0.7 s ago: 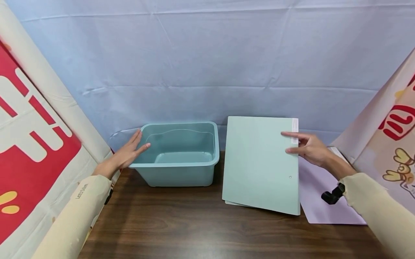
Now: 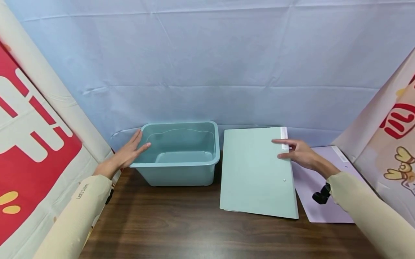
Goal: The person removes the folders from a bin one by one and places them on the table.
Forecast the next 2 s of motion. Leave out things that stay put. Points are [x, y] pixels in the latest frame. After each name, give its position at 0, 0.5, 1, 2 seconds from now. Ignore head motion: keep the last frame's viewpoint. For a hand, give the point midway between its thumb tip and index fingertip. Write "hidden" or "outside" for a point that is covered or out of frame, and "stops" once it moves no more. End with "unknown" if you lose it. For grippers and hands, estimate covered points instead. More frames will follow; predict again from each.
mint green folder: [257, 171] [256, 174] [258, 177] [257, 181]
right hand: [281, 149] [276, 152] [276, 155] [275, 159]

